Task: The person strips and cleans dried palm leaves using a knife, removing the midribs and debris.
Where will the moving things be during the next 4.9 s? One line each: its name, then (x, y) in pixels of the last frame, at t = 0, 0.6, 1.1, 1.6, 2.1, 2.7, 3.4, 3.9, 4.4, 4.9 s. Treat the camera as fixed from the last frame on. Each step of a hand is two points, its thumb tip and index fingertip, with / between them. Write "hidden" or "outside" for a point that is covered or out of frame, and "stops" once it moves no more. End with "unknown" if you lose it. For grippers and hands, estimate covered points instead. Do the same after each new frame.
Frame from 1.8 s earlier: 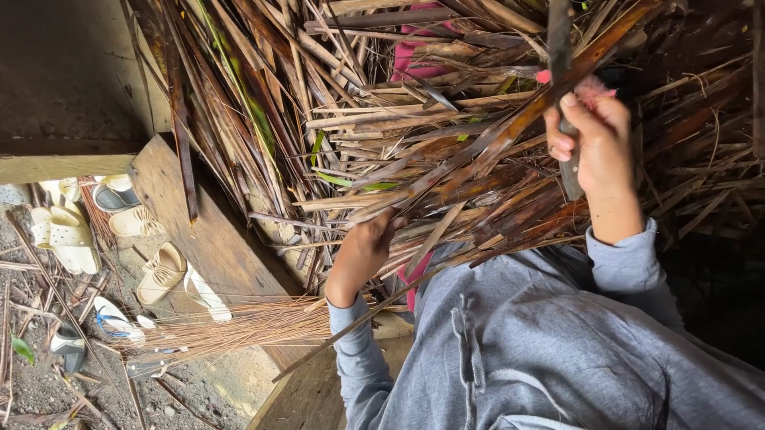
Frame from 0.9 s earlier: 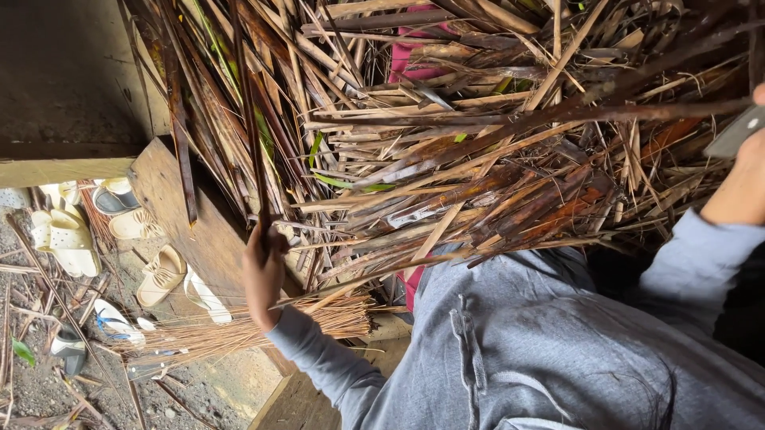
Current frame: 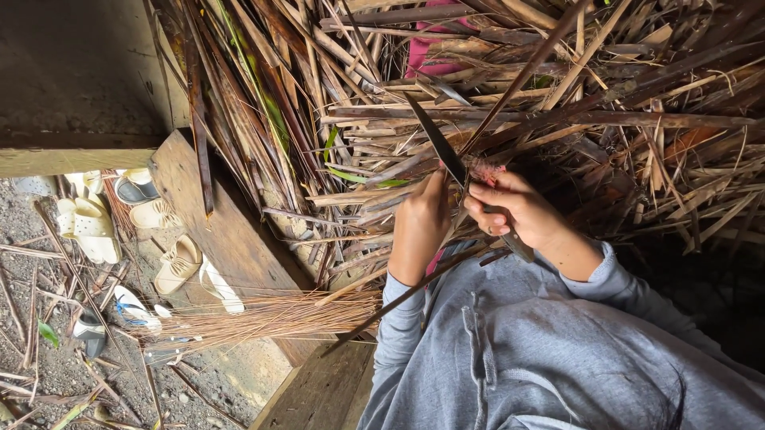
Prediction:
knife with dark blade: (460, 174) (487, 139) (548, 98) (666, 61) (560, 122) (462, 179) (468, 162) (568, 84) (502, 141) (596, 81)
dark brown palm leaflet with yellow midrib: (484, 131) (495, 143) (508, 133) (489, 146) (200, 114) (479, 120) (486, 118) (507, 122) (481, 137) (492, 142)
left hand: (446, 190)/(448, 183) (450, 199)/(456, 190) (422, 202)/(436, 182) (376, 209)/(384, 191) (278, 220)/(259, 201) (434, 183)/(437, 182) (443, 182)/(449, 159) (434, 202)/(435, 177) (438, 200)/(440, 206) (404, 218)/(416, 215)
right hand: (470, 188)/(457, 189) (496, 159)/(490, 158) (549, 120)/(536, 109) (666, 53)/(660, 35) unknown

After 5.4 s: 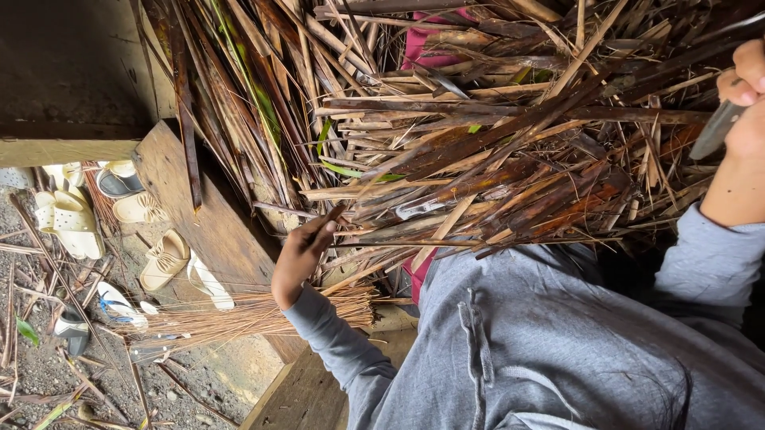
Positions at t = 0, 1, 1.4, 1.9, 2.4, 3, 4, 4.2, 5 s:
knife with dark blade: (561, 93) (500, 119) (594, 76) (691, 63) (735, 135) (461, 156) (600, 71) (630, 67) (523, 132)
dark brown palm leaflet with yellow midrib: (430, 143) (474, 121) (476, 129) (475, 129) (303, 108) (480, 105) (475, 131) (475, 133) (392, 155)
left hand: (334, 229)/(344, 222) (404, 192)/(411, 189) (372, 211)/(373, 226) (322, 220)/(327, 220) (280, 229)/(288, 214) (416, 193)/(423, 189) (375, 224)/(387, 239) (366, 225)/(378, 240) (302, 239)/(315, 251)

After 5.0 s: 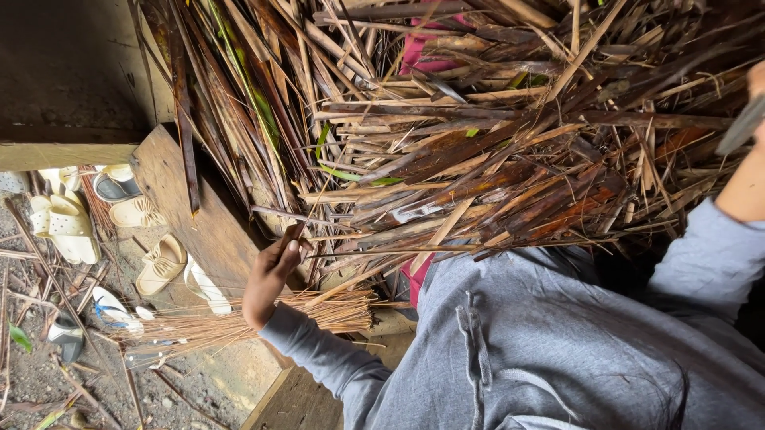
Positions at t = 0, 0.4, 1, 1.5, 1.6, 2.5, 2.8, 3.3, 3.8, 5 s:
knife with dark blade: (515, 138) (473, 164) (617, 86) outside (711, 74) (519, 136) (524, 137) (564, 128) (545, 138) (565, 103)
dark brown palm leaflet with yellow midrib: (388, 161) (502, 63) (484, 144) (246, 257) (258, 241) (477, 138) (483, 137) (515, 128) (434, 56) (529, 132)
left hand: (299, 244)/(312, 256) (414, 190)/(420, 154) (351, 229)/(365, 207) (244, 246)/(236, 236) (255, 234)/(249, 226) (434, 196)/(445, 180) (430, 180)/(425, 165) (441, 177)/(446, 165) (386, 164)/(395, 151) (464, 182)/(471, 175)

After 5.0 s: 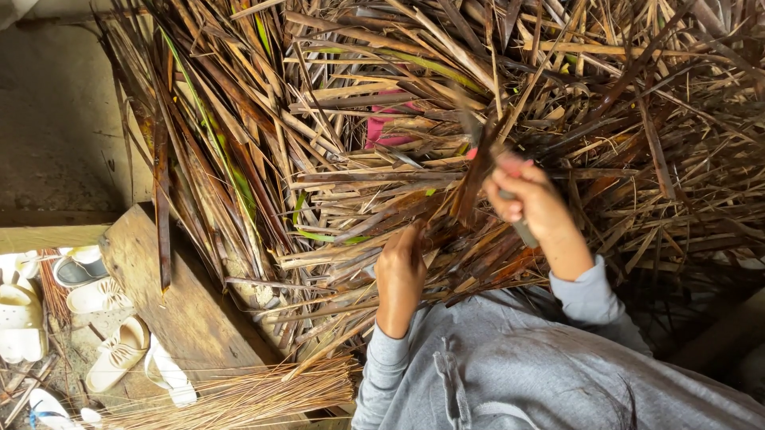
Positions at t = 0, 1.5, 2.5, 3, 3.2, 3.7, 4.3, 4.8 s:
knife with dark blade: (493, 167) (461, 183) (423, 225) (462, 176) (520, 135) (433, 212) (507, 136) (439, 200)
dark brown palm leaflet with yellow midrib: (469, 191) (457, 169) (439, 183) (438, 190) (449, 180) (439, 161) (453, 172) (449, 158)
left hand: (422, 236)/(427, 229) (406, 231)/(415, 224) (411, 218)/(418, 234) (408, 225)/(417, 231) (394, 239)/(403, 239) (400, 228)/(406, 220) (396, 237)/(403, 225) (401, 230)/(406, 224)
right hand: (490, 170)/(477, 165) (464, 191)/(450, 194) (437, 234)/(420, 239) (476, 188)/(459, 188) (531, 147)/(524, 140) (448, 221)/(433, 199) (513, 151)/(501, 122) (449, 208)/(431, 204)

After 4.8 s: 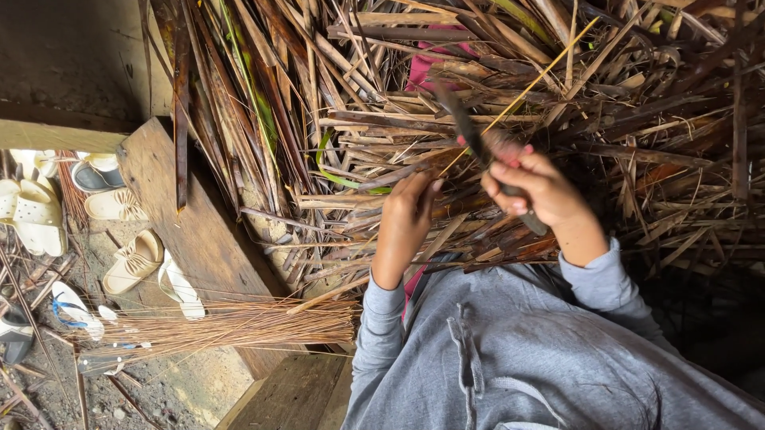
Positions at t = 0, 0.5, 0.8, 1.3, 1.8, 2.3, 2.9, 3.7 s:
knife with dark blade: (485, 158) (509, 153) (488, 163) (590, 112) (643, 100) (462, 194) (508, 186) (568, 131)
dark brown palm leaflet with yellow midrib: (508, 110) (521, 111) (523, 109) (528, 116) (464, 105) (524, 117) (532, 127) (506, 122)
left hand: (437, 184)/(442, 178) (417, 194)/(422, 198) (411, 190)/(415, 198) (389, 203)/(391, 205) (349, 205)/(351, 202) (428, 187)/(434, 194) (414, 195)/(418, 202) (402, 196)/(414, 187)
right hand: (496, 169)/(476, 161) (509, 156)/(500, 170) (494, 168)/(482, 176) (593, 130)/(577, 88) (641, 110)/(640, 77) (469, 198)/(448, 196) (511, 180)/(494, 183) (571, 143)/(562, 119)

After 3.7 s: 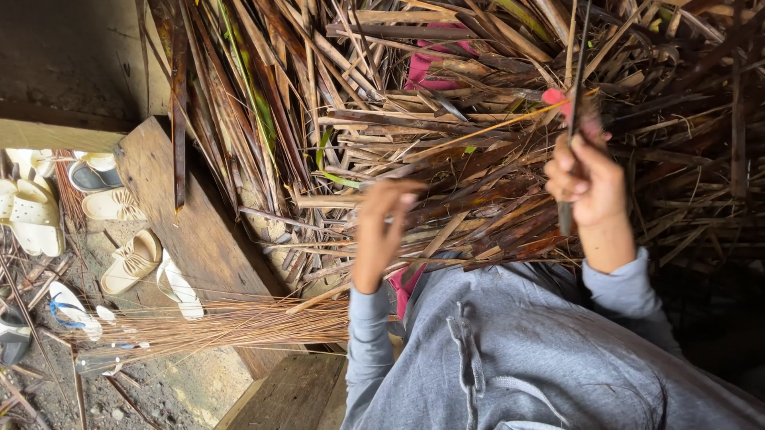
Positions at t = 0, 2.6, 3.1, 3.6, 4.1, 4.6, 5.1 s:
knife with dark blade: (571, 131) hidden hidden (626, 170) (559, 125) (447, 183) (453, 189)
tan dried palm leaflet: hidden hidden hidden (226, 144) (158, 138) (473, 85) (519, 99)
left hand: (403, 196)/(415, 187) (278, 308)/(252, 317) (293, 204)/(290, 203) (259, 187)/(262, 181) (242, 208)/(234, 188) (430, 177)/(439, 186) (441, 183)/(442, 196)

